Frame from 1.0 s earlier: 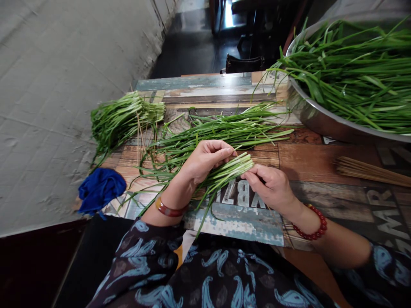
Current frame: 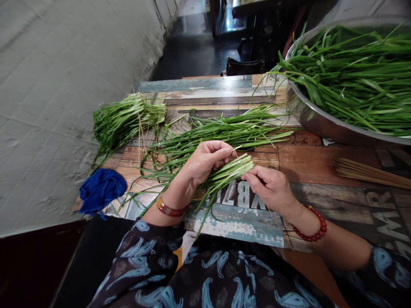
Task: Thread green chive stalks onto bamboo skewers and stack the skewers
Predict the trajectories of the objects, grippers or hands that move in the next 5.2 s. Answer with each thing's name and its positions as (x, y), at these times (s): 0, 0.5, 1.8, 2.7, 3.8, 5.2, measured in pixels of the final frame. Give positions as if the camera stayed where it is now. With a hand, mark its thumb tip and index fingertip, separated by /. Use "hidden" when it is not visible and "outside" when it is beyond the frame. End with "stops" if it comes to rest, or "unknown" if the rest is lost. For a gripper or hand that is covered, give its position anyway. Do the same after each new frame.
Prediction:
left hand: (237, 150)/(233, 158) (238, 152)/(234, 159) (242, 157)/(239, 157) (267, 134)/(260, 138) (237, 148)/(235, 152) (238, 152)/(234, 155)

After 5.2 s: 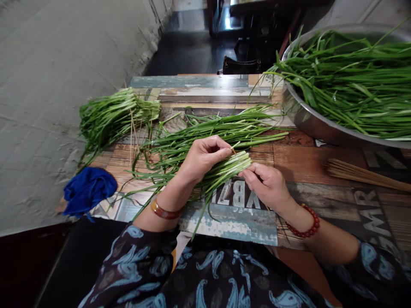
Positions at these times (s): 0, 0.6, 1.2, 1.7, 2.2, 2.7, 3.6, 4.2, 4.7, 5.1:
single green chive stalk: hidden hidden hidden hidden hidden (255, 119) (226, 132) (230, 144) (233, 147) (234, 148)
left hand: (235, 152)/(230, 155) (235, 154)/(236, 157) (238, 158)/(235, 166) (202, 168)/(198, 155) (255, 124)/(253, 124) (256, 123)/(253, 123) (228, 135)/(226, 135) (231, 147)/(230, 152) (234, 150)/(233, 155) (234, 151)/(232, 156)

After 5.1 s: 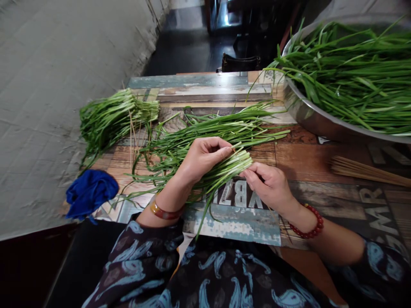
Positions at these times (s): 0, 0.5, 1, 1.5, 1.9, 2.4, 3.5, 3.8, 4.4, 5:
bamboo skewer threaded with green chives: (225, 169) (225, 170) (225, 169) (224, 170) (222, 170) (220, 167) (216, 159) (213, 161) (216, 164) (223, 170)
single green chive stalk: hidden hidden hidden hidden hidden hidden hidden hidden (212, 128) (220, 144)
left hand: (234, 150)/(233, 155) (234, 149)/(232, 154) (235, 151)/(232, 156) (235, 152)/(235, 159) (238, 156)/(236, 161) (236, 152)/(226, 162) (242, 118)/(239, 125) (239, 109)/(230, 113) (219, 132)/(224, 131) (220, 144)/(224, 145)
right hand: (245, 171)/(242, 179) (246, 171)/(242, 178) (246, 171)/(242, 179) (245, 170)/(242, 178) (244, 170)/(239, 178) (238, 166)/(234, 176) (232, 163)/(230, 170) (236, 164)/(230, 169) (239, 167)/(231, 172) (244, 171)/(241, 177)

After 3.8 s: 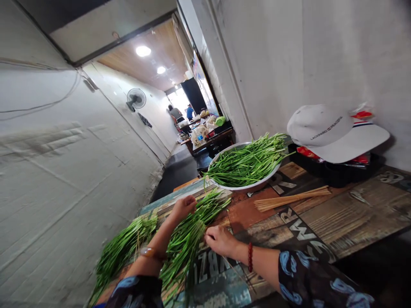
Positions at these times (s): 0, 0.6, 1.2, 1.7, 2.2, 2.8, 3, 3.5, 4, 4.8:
bamboo skewer threaded with green chives: (191, 242) (194, 244) (198, 246) (197, 244) (197, 244) (197, 243) (197, 243) (196, 245) (193, 249) (198, 248)
single green chive stalk: hidden (184, 220) (193, 227) (196, 224) (196, 227) (196, 227) (197, 227) hidden hidden hidden
left hand: (197, 204)/(195, 207) (185, 220)/(192, 219) (192, 228)/(196, 227) (195, 228)/(199, 229) (195, 228)/(199, 230) (195, 228)/(199, 230) (195, 228)/(199, 231) (196, 231)/(196, 239) (197, 232)/(199, 245) (196, 213)/(200, 213)
right hand: (207, 239)/(206, 245) (209, 240)/(206, 246) (208, 240)/(210, 247) (206, 240)/(208, 246) (207, 240)/(208, 246) (207, 240)/(209, 246) (208, 240)/(209, 246) (208, 240)/(210, 247) (206, 242)/(208, 250) (212, 240)/(214, 248)

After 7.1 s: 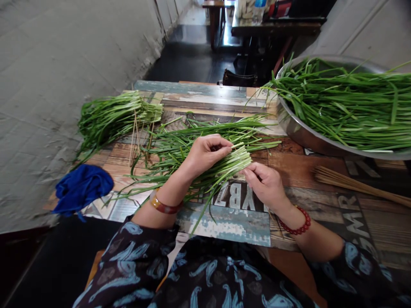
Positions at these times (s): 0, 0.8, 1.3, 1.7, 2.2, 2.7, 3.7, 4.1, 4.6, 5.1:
bamboo skewer threaded with green chives: (225, 167) (226, 168) (225, 168) (225, 168) (222, 170) (218, 161) hidden hidden (285, 58) hidden
left hand: (232, 150)/(233, 152) (232, 149)/(231, 154) (232, 150)/(232, 155) (232, 153)/(229, 161) (235, 157)/(229, 166) (229, 152)/(227, 152) (202, 148)/(201, 146) (189, 129)/(196, 105) (192, 141)/(201, 137) (178, 155)/(182, 139)

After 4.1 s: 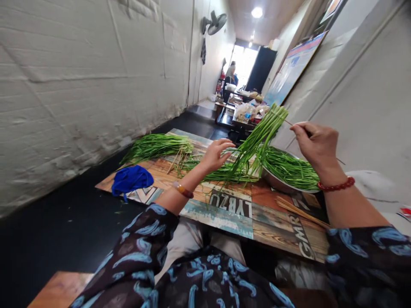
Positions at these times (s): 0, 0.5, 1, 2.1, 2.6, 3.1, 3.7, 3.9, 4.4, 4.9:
bamboo skewer threaded with green chives: (262, 133) (260, 143) hidden (244, 156) (248, 160) (251, 160) (249, 162) stops
left hand: (230, 154)/(233, 148) (220, 163)/(223, 163) (210, 169)/(212, 162) (259, 137)/(264, 136) (264, 143)/(268, 143) (263, 139)/(267, 144) (263, 143)/(262, 150) (263, 145)/(262, 152) (265, 143)/(268, 148) (265, 144)/(268, 149)
right hand: (294, 128)/(290, 130) (287, 138)/(289, 138) unknown

